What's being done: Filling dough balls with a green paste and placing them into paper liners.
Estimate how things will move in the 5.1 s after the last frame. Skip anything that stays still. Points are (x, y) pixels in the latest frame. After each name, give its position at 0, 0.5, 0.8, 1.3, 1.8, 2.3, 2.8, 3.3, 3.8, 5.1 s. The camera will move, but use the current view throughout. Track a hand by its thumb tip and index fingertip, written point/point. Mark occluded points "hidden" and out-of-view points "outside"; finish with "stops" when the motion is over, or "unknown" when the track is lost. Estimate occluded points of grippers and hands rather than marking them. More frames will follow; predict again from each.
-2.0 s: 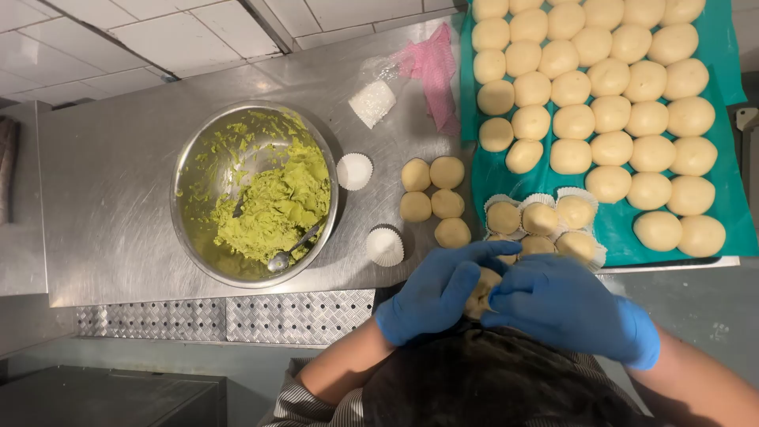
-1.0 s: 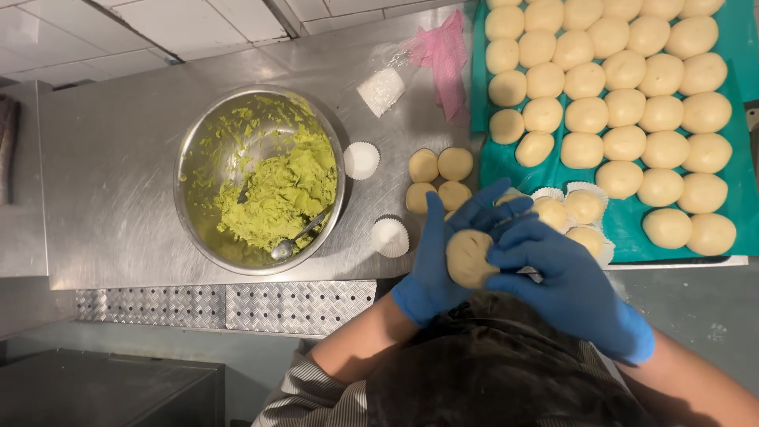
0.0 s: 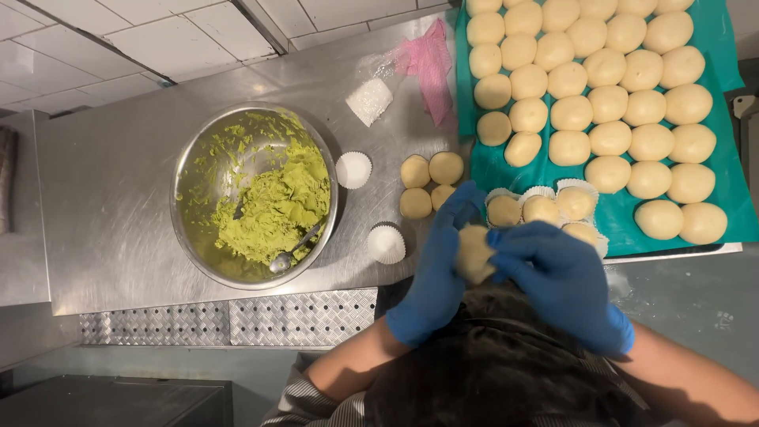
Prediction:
filled dough bun: (474, 254) (468, 253) (469, 262) (477, 263) (479, 271) (491, 286) (446, 248) (467, 269) (466, 275) (456, 277)
left hand: (451, 221)/(463, 191) (443, 238)/(455, 186) (446, 211)/(502, 219) (442, 202)/(521, 218) (450, 204)/(510, 215) (474, 221)/(507, 249) (427, 213)/(482, 201) (447, 233)/(470, 234) (475, 272)/(473, 233) (371, 232)/(455, 206)
right hand: (495, 258)/(492, 261) (488, 252)/(493, 247) (454, 296)/(486, 268) (466, 291)/(500, 270) (467, 312)/(500, 278) (464, 273)/(507, 267) (451, 291)/(452, 248) (447, 311)/(462, 241) (458, 311)/(464, 246) (438, 296)/(430, 254)

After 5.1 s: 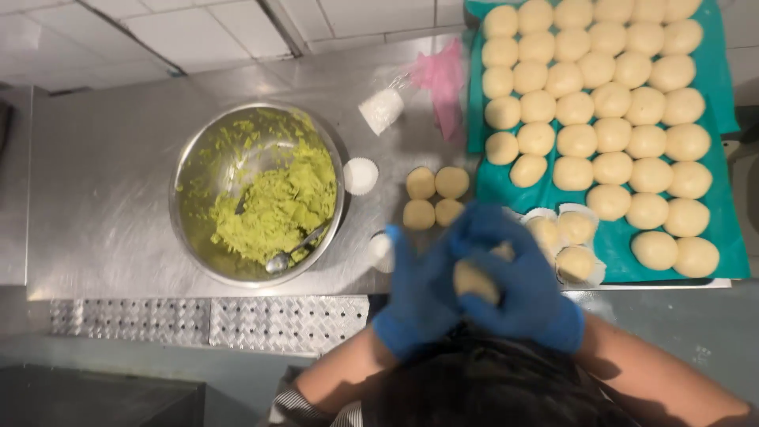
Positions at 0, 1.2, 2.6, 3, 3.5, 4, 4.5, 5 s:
filled dough bun: (477, 280) (545, 256) (492, 233) (504, 241) (520, 218) (523, 216) (546, 211) (671, 235)
white paper liner: hidden hidden (471, 207) (480, 215) (492, 212) (525, 219) (548, 217) (671, 237)
thin translucent paper liner: hidden hidden (418, 217) (381, 208) stops
small stack of white paper liners: (361, 176) (376, 171) stops
left hand: (391, 227)/(478, 210) (392, 175)/(386, 179) (411, 210)/(417, 195) (476, 210)/(471, 186) (494, 203)/(501, 193) (484, 209)/(491, 193) (515, 215)/(505, 202) (580, 272)/(604, 236)
right hand: (460, 297)/(456, 254) (542, 239)/(523, 236) (484, 201)/(484, 221) (488, 210)/(494, 229) (520, 232)/(524, 189) (517, 219)/(529, 186) (559, 218)/(593, 168) (666, 243)/(683, 232)

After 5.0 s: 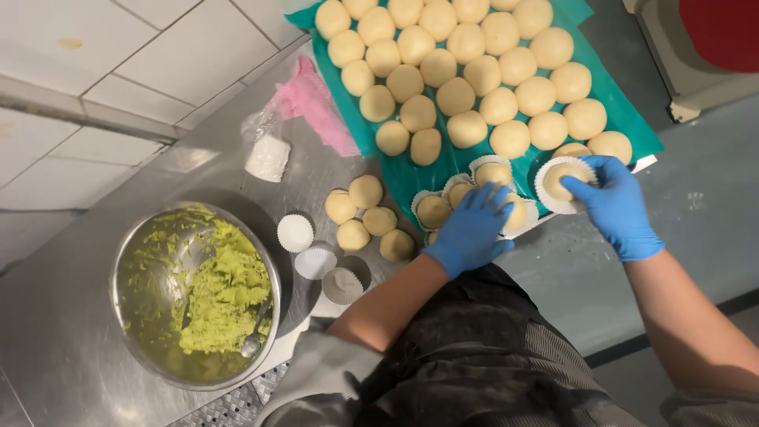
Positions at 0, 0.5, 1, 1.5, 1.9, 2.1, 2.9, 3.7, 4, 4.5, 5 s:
filled dough bun: (563, 181) (543, 189) (537, 201) stops
white paper liner: (563, 185) (542, 190) (539, 204) stops
pale dough ball: (572, 154) (572, 154) (571, 158) (611, 149) (480, 213) (442, 238) (424, 250) (435, 248) (433, 253) (433, 256) (432, 250)
pale dough ball: (610, 148) (610, 148) (610, 148) (610, 130) (561, 149) stops
left hand: (509, 244)/(512, 204) (521, 238)/(532, 193) (450, 253)/(440, 212) (440, 242)/(445, 215) (455, 226)/(459, 199) (414, 252)/(406, 219) (387, 277)/(384, 257) (397, 278)/(395, 257) (389, 281)/(384, 258) (393, 277)/(386, 251) (390, 294)/(365, 264)
right hand: (570, 184)/(581, 166) (544, 181)/(552, 166) (560, 167)/(568, 146) (611, 168)/(618, 133) (491, 237)/(512, 223) (426, 248)/(420, 221) (403, 273)/(397, 231) (409, 268)/(402, 240) (404, 289)/(400, 229) (417, 264)/(412, 248) (409, 260)/(407, 236)

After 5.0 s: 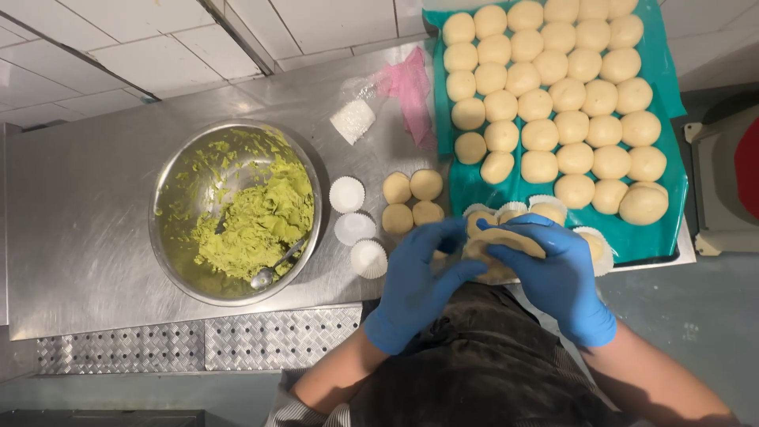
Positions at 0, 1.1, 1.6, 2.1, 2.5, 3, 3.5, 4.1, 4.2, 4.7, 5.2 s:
pale dough ball: (503, 249) (338, 295) (192, 318) (197, 305) (219, 305) (226, 304) (239, 299) (220, 277) (231, 268) (229, 260) (201, 279)
metal spoon: (280, 263) (280, 263) (289, 259) (280, 267) (297, 231) (296, 224) (306, 224) (293, 231) (272, 245) (242, 275) (314, 246)
left hand: (482, 261)/(462, 229) (317, 302)/(297, 278) (164, 323)/(179, 304) (167, 308)/(187, 295) (188, 303)/(214, 287) (195, 304)/(221, 288) (205, 298)/(231, 283) (184, 273)/(215, 258) (191, 265)/(225, 249) (210, 261)/(231, 243) (190, 285)/(201, 265)
right hand: (494, 244)/(496, 224) (337, 294)/(335, 281) (287, 255)/(301, 228) (266, 261)/(267, 263) (302, 239)/(294, 237) (279, 216)/(281, 230) (292, 214)/(287, 226) (280, 221)/(275, 230) (249, 237)/(247, 249) (217, 291)/(210, 281) (295, 242)/(291, 246)

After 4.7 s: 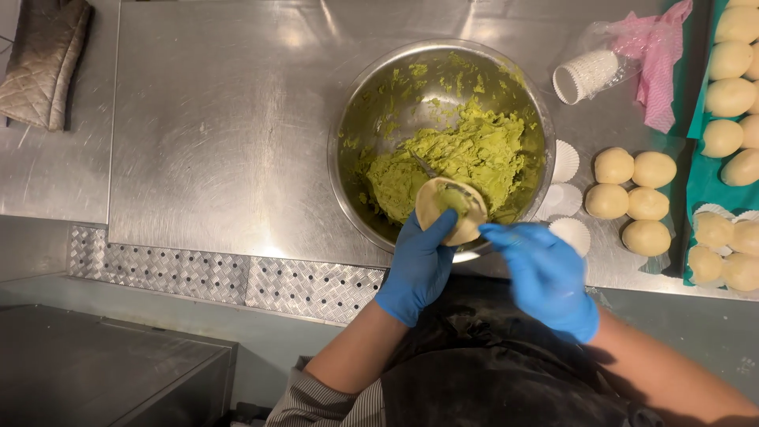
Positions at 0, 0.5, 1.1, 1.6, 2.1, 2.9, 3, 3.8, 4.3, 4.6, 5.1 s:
pale dough ball: (451, 211) (384, 222) (385, 242) (398, 236) (451, 205) (397, 224) (389, 225) (391, 231) (416, 222) (444, 233) (585, 275)
metal spoon: (489, 232) (541, 216) (519, 212) (508, 216) (457, 232) (563, 182) (535, 194) (501, 208) stops
left hand: (445, 208)/(441, 191) (378, 227)/(378, 207) (357, 225)/(375, 217) (364, 222)/(386, 216) (416, 190)/(439, 185) (394, 223)/(391, 201) (384, 224)/(384, 205) (354, 210)/(375, 199) (386, 197)/(413, 187) (427, 231)/(435, 207) (584, 277)/(591, 242)
right hand: (503, 247)/(492, 233) (556, 210)/(538, 213) (523, 203)/(501, 211) (518, 204)/(499, 213) (470, 319)/(453, 252) (585, 189)/(565, 181) (559, 199)/(542, 187) (475, 153)/(480, 148) (432, 226)/(413, 214) (485, 266)/(475, 244) (627, 301)/(621, 285)

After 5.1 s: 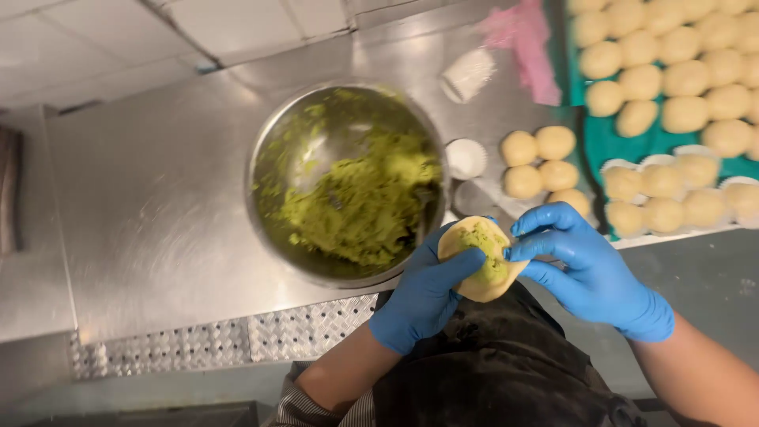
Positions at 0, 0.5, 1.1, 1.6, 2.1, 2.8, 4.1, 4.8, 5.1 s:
pale dough ball: (480, 257) (647, 219) (711, 205) (740, 220) (730, 236) (726, 195) (748, 227) (726, 200) (728, 200)
left hand: (472, 260)/(480, 227) (647, 216)/(638, 190) (723, 186)/(711, 168) outside outside outside/(753, 155) outside (737, 191)/(733, 159) (748, 182)/(755, 155)
right hand: (522, 269)/(512, 258) (715, 226)/(707, 222) (749, 187)/(742, 189) (753, 221)/(745, 192) (738, 251)/(707, 196) (756, 210)/(745, 200) (753, 244)/(757, 204) (754, 211)/outside (741, 226)/(740, 217)

